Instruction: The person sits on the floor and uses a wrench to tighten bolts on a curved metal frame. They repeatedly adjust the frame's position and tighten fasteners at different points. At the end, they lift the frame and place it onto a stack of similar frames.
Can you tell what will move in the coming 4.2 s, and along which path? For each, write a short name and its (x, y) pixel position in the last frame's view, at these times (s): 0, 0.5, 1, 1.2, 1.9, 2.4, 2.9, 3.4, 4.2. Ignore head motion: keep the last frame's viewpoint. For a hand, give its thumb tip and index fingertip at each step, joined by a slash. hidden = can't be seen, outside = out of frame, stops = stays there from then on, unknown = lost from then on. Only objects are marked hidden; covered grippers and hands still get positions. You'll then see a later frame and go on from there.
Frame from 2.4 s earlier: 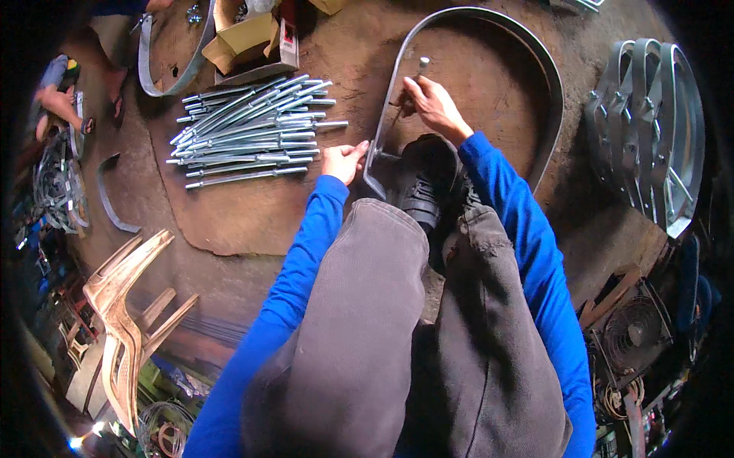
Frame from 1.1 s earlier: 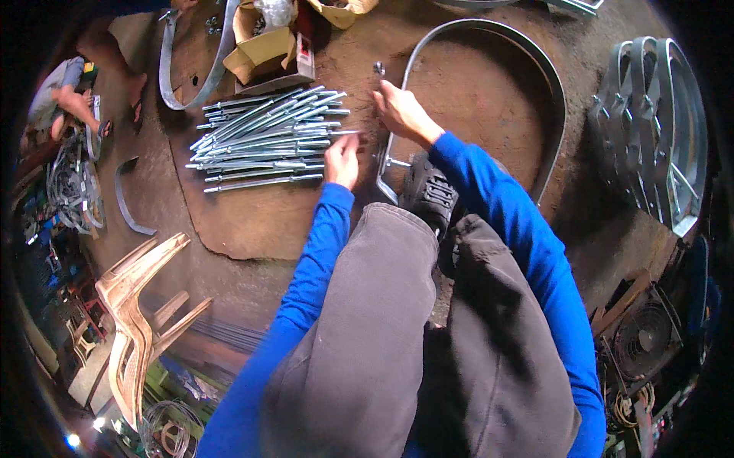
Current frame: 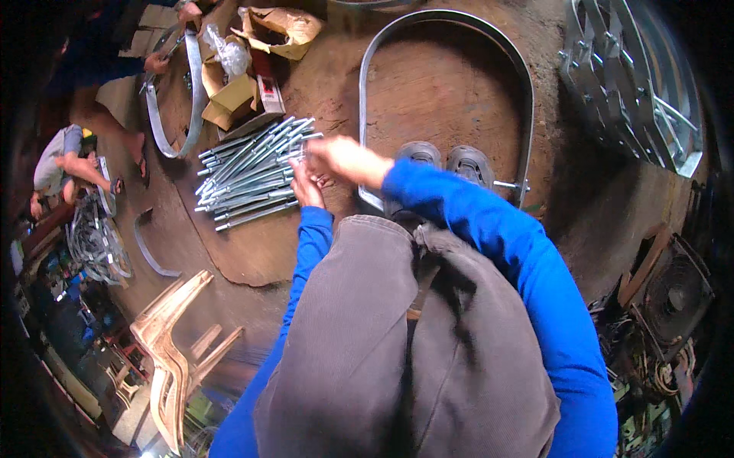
steel wrench: (312, 166) (505, 161) (526, 146) (519, 132) (534, 228) (563, 158) (537, 220) (536, 149) (553, 199)
left hand: (289, 160)/(317, 156) (313, 167)/(324, 167) (351, 159)/(341, 156) (356, 162)/(341, 157) (360, 164)/(345, 158) stops
right hand: (321, 159)/(322, 154) (515, 144)/(498, 148) (523, 134)/(524, 130) (515, 116)/(519, 120) (532, 233)/(531, 225) (577, 126)/(563, 132) (544, 225)/(534, 228) (534, 131)/(533, 135) (570, 187)/(557, 195)

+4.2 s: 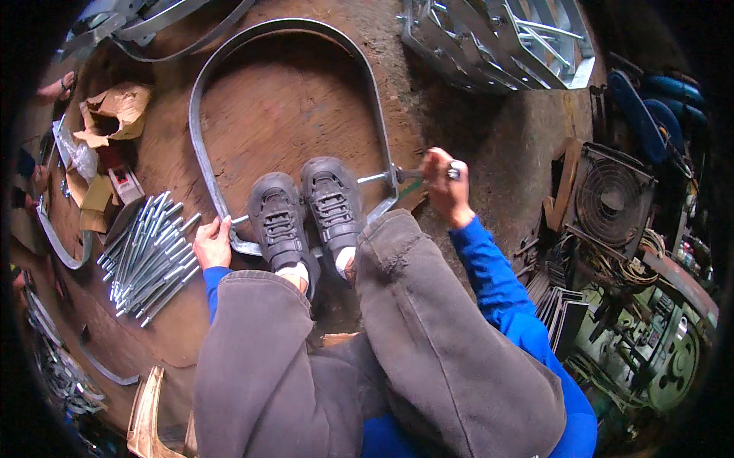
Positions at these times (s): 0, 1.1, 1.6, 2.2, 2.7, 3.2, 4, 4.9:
steel wrench: (422, 174) (418, 196) (416, 183) (410, 113) (203, 210) (212, 222) (195, 192) (207, 257)
left hand: (228, 221)/(215, 220) (224, 223)/(213, 221) (225, 225)/(216, 223) (212, 224)/(215, 225) (225, 225)/(226, 223) (235, 230)/(217, 224) (235, 221)/(221, 211) (224, 229)/(211, 218)
right hand: (436, 154)/(426, 166) (412, 179)/(413, 187) (444, 185)/(418, 188) (423, 28)/(417, 66) (185, 176)/(193, 185) (187, 238)/(193, 228) (177, 160)/(178, 169) (203, 291)/(198, 281)

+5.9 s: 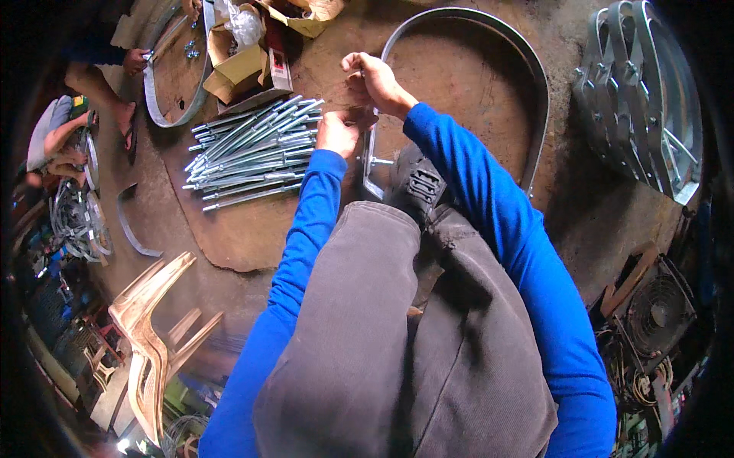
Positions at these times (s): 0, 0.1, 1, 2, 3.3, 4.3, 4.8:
steel wrench: (362, 97) (350, 103) (352, 188) (537, 151) (553, 169) (543, 197) (390, 108)
left hand: (363, 119)/(363, 116) (356, 122)/(357, 118) (381, 193)/(374, 165) (364, 165)/(356, 146) (358, 148)/(352, 133) (347, 148)/(340, 134) (389, 136)/(385, 109)
right hand: (351, 60)/(341, 71) (338, 64)/(330, 74) (342, 201)/(339, 193) (548, 101)/(541, 104) (575, 123)/(558, 147) (564, 176)/(550, 197) (395, 47)/(390, 79)

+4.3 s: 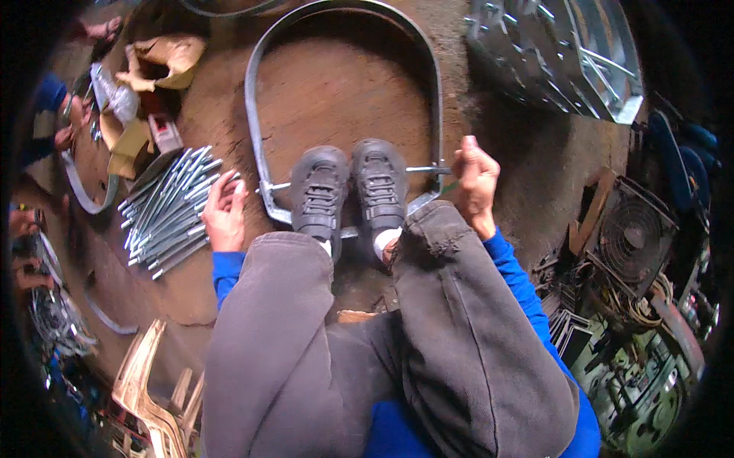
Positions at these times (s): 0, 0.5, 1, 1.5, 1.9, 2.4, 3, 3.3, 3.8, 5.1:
steel wrench: (450, 171) (251, 141) (249, 171) (260, 152) (243, 153) (285, 111) (451, 131) (438, 123) (425, 120) (270, 123)
left hand: (239, 187)/(231, 175) (267, 165)/(258, 138) (257, 177)/(252, 166) (261, 162)/(256, 152) (249, 166)/(245, 160) (282, 150)/(277, 139) (258, 188)/(253, 178) (260, 172)/(255, 162) (256, 171)/(251, 158) (279, 162)/(273, 141)
right hand: (467, 140)/(459, 167) (232, 80)/(245, 111) (228, 135)/(244, 155) (244, 102)/(247, 115) (217, 114)/(227, 122) (286, 54)/(283, 66) (464, 64)/(460, 94) (438, 52)/(430, 70) (408, 57)/(404, 70) (270, 70)/(267, 92)

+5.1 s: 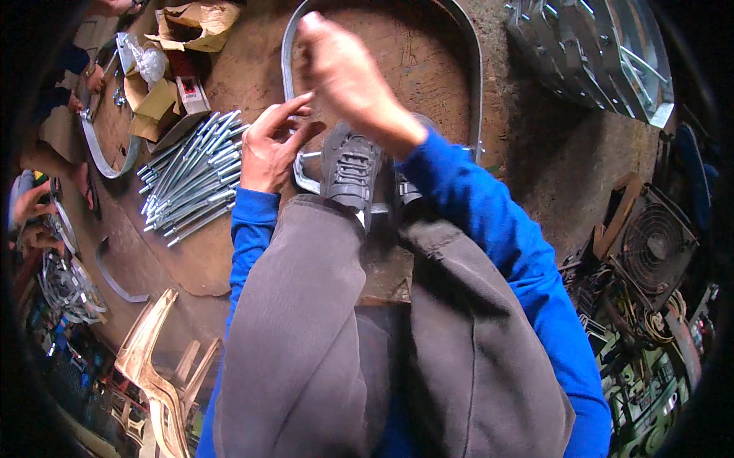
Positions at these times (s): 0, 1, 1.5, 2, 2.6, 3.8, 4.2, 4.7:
steel wrench: (312, 80) (286, 100) (287, 92) (294, 88) (543, 99) (495, 113) (495, 108) (522, 152)
left hand: (316, 125)/(311, 104) (299, 120)/(285, 109) (295, 120)/(257, 90) (298, 108)/(264, 78) (295, 157)/(285, 144) (284, 157)/(276, 141) stops
right hand: (316, 26)/(311, 50) (268, 77)/(271, 75) (278, 55)/(279, 46) (292, 37)/(304, 39) (589, 38)/(567, 68) (509, 51)/(494, 73) (509, 46)/(499, 70) (555, 135)/(532, 149)

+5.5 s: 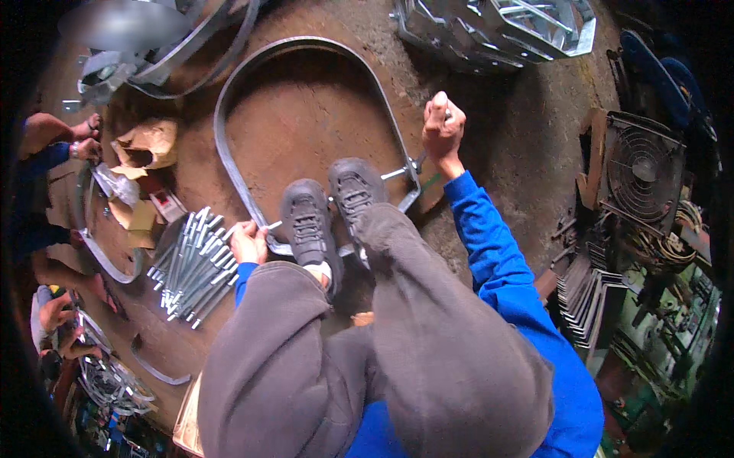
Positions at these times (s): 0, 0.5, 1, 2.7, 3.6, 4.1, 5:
steel wrench: (431, 144) (435, 147) (194, 222) (196, 200) (176, 180) hidden hidden
curved metal frame with cross bolt: (315, 149) (315, 149) (315, 149) (315, 149) (315, 149) (301, 145) (284, 128)
left hand: (264, 230)/(252, 226) (274, 210)/(245, 184) (179, 195)/(204, 212) (179, 192)/(202, 190) (161, 162)/(171, 160) (246, 206)/(231, 190) (199, 188)/(210, 194)
right hand: (435, 101)/(435, 106) (447, 80)/(440, 109) (219, 134)/(226, 125) (441, 166)/(437, 178) (446, 197)/(446, 193) (352, 191)/(350, 176) (363, 143)/(349, 124)

